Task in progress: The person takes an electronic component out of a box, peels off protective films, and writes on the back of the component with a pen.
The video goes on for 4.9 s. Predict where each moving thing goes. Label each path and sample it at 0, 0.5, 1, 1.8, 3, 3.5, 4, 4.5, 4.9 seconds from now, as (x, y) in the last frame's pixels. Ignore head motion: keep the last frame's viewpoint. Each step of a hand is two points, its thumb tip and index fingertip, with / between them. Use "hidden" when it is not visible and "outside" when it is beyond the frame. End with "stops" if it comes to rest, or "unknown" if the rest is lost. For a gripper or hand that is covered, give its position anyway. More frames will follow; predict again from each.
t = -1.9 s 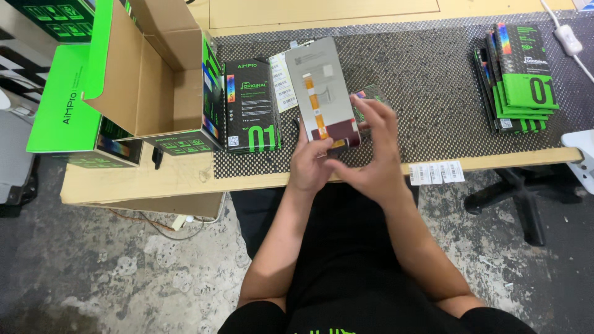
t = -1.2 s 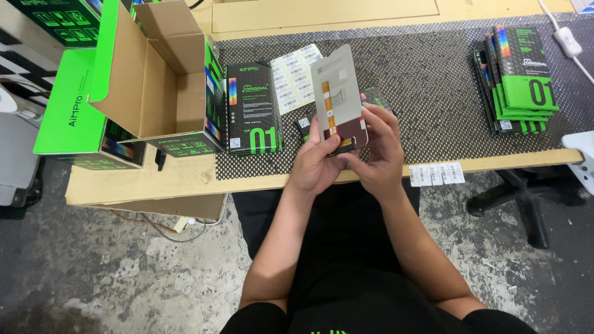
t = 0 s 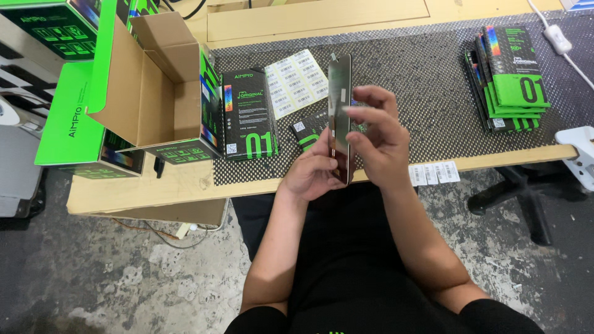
phone display panel with orange flex cable: (341, 119) (357, 135) (366, 123) (351, 138) (341, 111) (339, 114) (339, 116) (342, 123) (341, 132)
left hand: (337, 173)/(347, 128) (347, 184)/(359, 158) (341, 152)/(346, 123) (335, 141)/(341, 112) (362, 170)/(355, 130) (353, 167)/(361, 142) (355, 175)/(364, 165) (352, 160)/(360, 149) (349, 130)/(360, 113)
right hand: (347, 138)/(348, 114) (374, 113)/(364, 73) (375, 150)/(389, 89) (358, 187)/(358, 197) (349, 123)/(351, 100) (347, 128)/(339, 105) (346, 137)/(332, 100) (346, 147)/(338, 97) (346, 159)/(329, 113)

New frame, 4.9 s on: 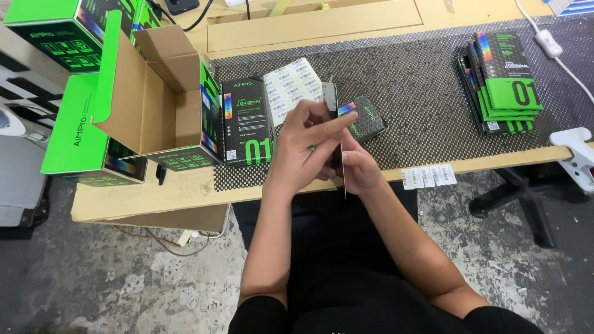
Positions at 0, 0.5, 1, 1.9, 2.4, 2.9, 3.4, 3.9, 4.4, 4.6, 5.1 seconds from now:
phone display panel with orange flex cable: (338, 137) (336, 148) (345, 137) (331, 120) (332, 103) (349, 102) (351, 106) (354, 114) (344, 107) (329, 100) (326, 98)
clear protective film with logo: hidden hidden hidden hidden hidden (349, 102) (351, 106) (354, 114) (342, 109) (327, 119) (348, 170)
left hand: (344, 135)/(355, 119) (340, 106)/(349, 84) (350, 169)/(359, 161) (317, 151)/(299, 112) (322, 150)/(322, 138) (340, 162)/(332, 130) (337, 170)/(335, 149) (341, 168)/(343, 159) (340, 169)/(336, 155) (334, 161)/(330, 146) (330, 160)/(323, 145)
right hand: (344, 164)/(327, 119) (342, 170)/(326, 120) (331, 175)/(341, 119) (325, 149)/(350, 103) (340, 139)/(361, 102) (341, 140)/(341, 116) (355, 147)/(352, 120) (390, 70)/(390, 66) (351, 100)/(354, 111) (339, 143)/(338, 149) (393, 207)/(393, 209)

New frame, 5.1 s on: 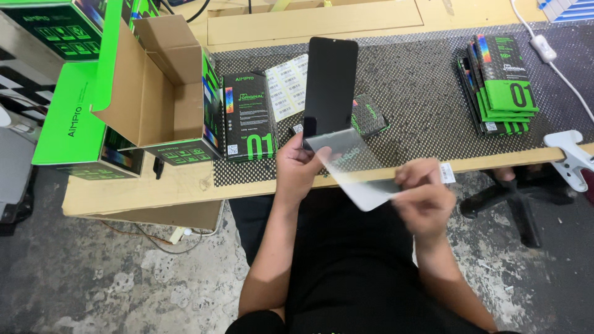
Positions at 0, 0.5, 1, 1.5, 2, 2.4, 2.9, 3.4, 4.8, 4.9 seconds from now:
phone display panel with orange flex cable: (329, 95) (358, 113) (349, 126) (333, 113) (332, 115) stops
clear protective film with logo: (351, 167) (382, 146) (360, 148) (340, 139) (337, 151) (333, 157) stops
left hand: (333, 157)/(326, 141) (331, 172)/(331, 157) (322, 169)/(313, 134) (295, 148)/(279, 127) (289, 149)/(277, 133) (287, 150)/(276, 134) (285, 146)/(274, 129) stops
right hand: (395, 204)/(396, 206) (445, 133)/(445, 129) (419, 149)/(417, 148) (395, 144)/(395, 146) (390, 156)/(392, 154) (389, 159)/(388, 160) stops

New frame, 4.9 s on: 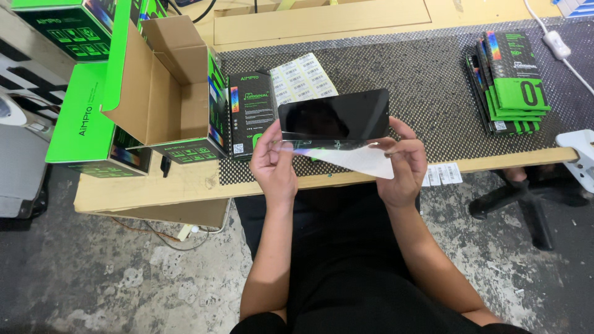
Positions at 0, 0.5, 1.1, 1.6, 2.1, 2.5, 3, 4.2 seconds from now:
phone display panel with orange flex cable: (334, 118) (336, 122) (348, 148) (358, 152) (365, 152) (372, 151) (372, 149) (360, 162)
clear protective film with logo: (338, 157) (339, 125) (349, 149) (358, 152) (363, 151) (370, 146) (371, 138) (358, 147)
left hand: (291, 148)/(276, 130) (292, 151)/(277, 128) (296, 170)/(298, 129) (307, 174)/(309, 133) (317, 173)/(316, 138) (322, 159)/(326, 136) (318, 147)/(323, 145) (312, 156)/(320, 150)
right hand: (394, 159)/(393, 160) (403, 146)/(410, 130) (404, 163)/(410, 155) (416, 173)/(416, 169) (425, 156)/(426, 154) (434, 142)/(435, 146) (438, 129)/(441, 129) (429, 125)/(435, 130)

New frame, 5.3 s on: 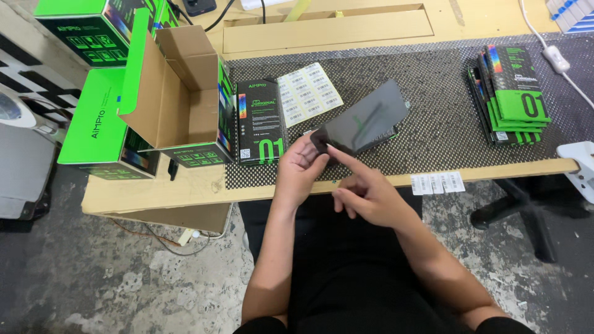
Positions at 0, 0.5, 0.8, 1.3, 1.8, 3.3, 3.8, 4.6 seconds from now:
phone display panel with orange flex cable: (361, 119) (357, 119) (342, 103) (341, 108) (343, 109) (343, 118) (339, 107) (324, 113)
clear protective film with logo: (361, 119) (357, 119) (342, 103) (341, 108) (343, 109) (343, 118) hidden hidden
left hand: (330, 160)/(325, 133) (325, 159)/(318, 132) (336, 158)/(311, 121) (339, 160)/(325, 129) (334, 159)/(325, 130) (307, 116)/(326, 107) (353, 153)/(346, 119) (330, 176)/(318, 125)
right hand: (335, 199)/(328, 155) (423, 126)/(424, 99) (358, 153)/(361, 121) (343, 160)/(347, 127) (343, 156)/(346, 127) (356, 155)/(354, 140) (343, 162)/(354, 130) (354, 179)/(343, 179)

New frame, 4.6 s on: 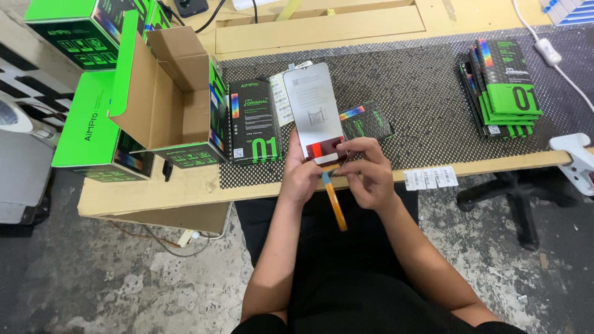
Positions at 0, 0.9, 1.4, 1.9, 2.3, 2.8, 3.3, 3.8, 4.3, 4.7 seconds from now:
phone display panel with orange flex cable: (316, 113) (324, 122) (329, 123) (332, 120) (330, 120) (330, 118) (333, 125) (330, 121) stops
small white barcode sticker: (451, 176) (454, 178) (488, 165) (339, 150) (327, 142) stops
left hand: (323, 176)/(311, 125) (323, 185)/(323, 138) (329, 178)/(324, 132) (328, 182)/(328, 132) (327, 178)/(329, 128) (329, 175)/(329, 126) (326, 181)/(328, 132) (326, 182)/(326, 130) stops
right hand: (346, 178)/(336, 178) (460, 181)/(462, 204) (487, 173)/(486, 176) (334, 158)/(348, 151) (323, 149)/(338, 143) (322, 150)/(348, 147) (314, 154)/(353, 104) (336, 143)/(363, 104) (339, 153)/(359, 116) (356, 167)/(363, 137)

